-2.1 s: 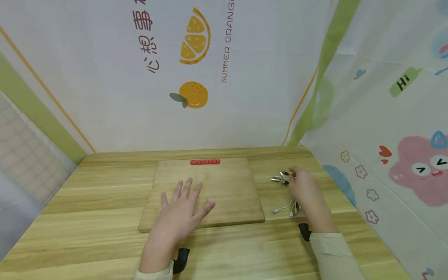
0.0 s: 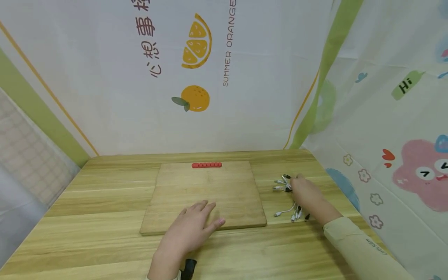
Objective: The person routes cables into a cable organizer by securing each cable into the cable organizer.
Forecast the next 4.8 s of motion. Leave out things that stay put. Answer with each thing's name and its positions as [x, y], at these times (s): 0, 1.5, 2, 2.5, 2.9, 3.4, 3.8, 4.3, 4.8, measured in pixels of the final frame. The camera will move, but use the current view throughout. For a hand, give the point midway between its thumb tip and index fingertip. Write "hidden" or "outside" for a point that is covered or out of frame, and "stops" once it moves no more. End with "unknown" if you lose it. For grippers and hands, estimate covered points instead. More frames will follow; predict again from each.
white USB cable: hidden [238, 183] [224, 187] [215, 186] [206, 180] [199, 177] stops
left hand: [216, 213] [225, 183] [213, 178] [206, 169] [201, 162] [197, 161] stops
right hand: [291, 190] [238, 187] [223, 194] [215, 198] [204, 194] [196, 190] [197, 190] [197, 191] [197, 194]

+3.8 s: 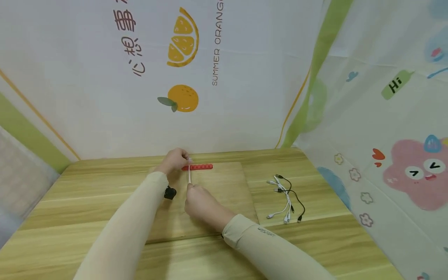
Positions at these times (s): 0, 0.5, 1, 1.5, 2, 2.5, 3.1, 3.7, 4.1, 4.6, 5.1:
left hand: [187, 163] [186, 163] [186, 162] [186, 162] [187, 162] [187, 162] [186, 163] [184, 161] [186, 158] [185, 149] [194, 160]
right hand: [187, 194] [187, 195] [187, 199] [187, 198] [188, 195] [188, 193] [187, 191] [186, 196] [186, 194] [193, 188] [219, 185]

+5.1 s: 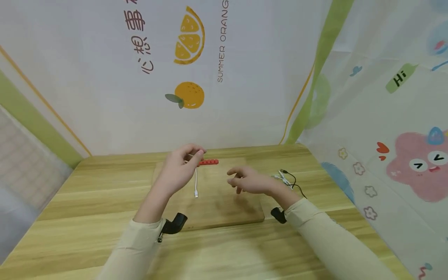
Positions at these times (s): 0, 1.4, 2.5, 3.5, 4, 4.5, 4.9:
black USB cable: [300, 189] [301, 192] [299, 189] [236, 198] [227, 194] [217, 189] [211, 179]
left hand: [200, 154] [202, 192] [203, 191] [220, 191] [209, 175] [208, 160] [208, 156]
right hand: [224, 179] [297, 190] [291, 185] [235, 207] [228, 210] [219, 210] [211, 197]

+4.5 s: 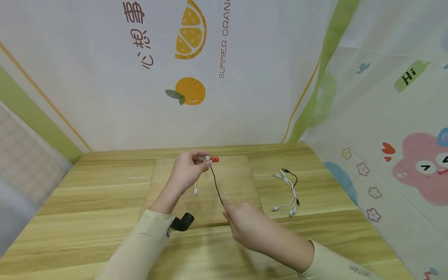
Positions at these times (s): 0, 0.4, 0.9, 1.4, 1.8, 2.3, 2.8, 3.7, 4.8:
black USB cable: [217, 188] [211, 179] [204, 174] [200, 172] stops
left hand: [208, 159] [209, 154] [202, 153] [197, 152] [197, 152] [197, 154] [198, 155] [192, 152] [198, 158]
right hand: [219, 209] [211, 196] [202, 190] [201, 196] [202, 194] [201, 192] [200, 190] [198, 187] [196, 187]

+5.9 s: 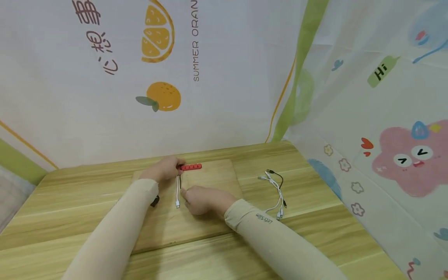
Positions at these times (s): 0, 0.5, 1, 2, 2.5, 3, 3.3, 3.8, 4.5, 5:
black USB cable: [181, 181] [180, 184] [178, 184] [170, 191] stops
left hand: [180, 167] [178, 164] [174, 165] [160, 222] [167, 221] [170, 222] [172, 223] [173, 224] stops
right hand: [179, 197] [180, 210] [174, 210] [221, 192] [261, 171] [268, 181] [266, 182] [266, 184] [264, 178] [264, 178]

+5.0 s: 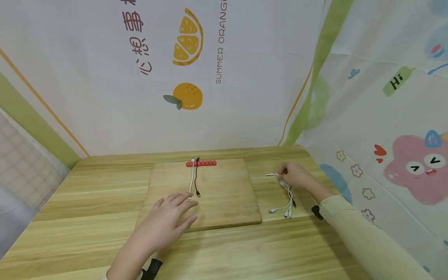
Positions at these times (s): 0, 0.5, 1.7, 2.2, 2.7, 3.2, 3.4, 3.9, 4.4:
white USB cable: [285, 185] [280, 187] [243, 199] [226, 187] [217, 182] [210, 178] [210, 177] [206, 176] [203, 174]
left hand: [194, 211] [198, 208] [223, 186] [211, 172] [207, 161] [204, 161] [205, 160] [202, 158] [200, 157]
right hand: [276, 177] [266, 175] [229, 188] [220, 193] [214, 191] [208, 189] [208, 189] [204, 190] [202, 190]

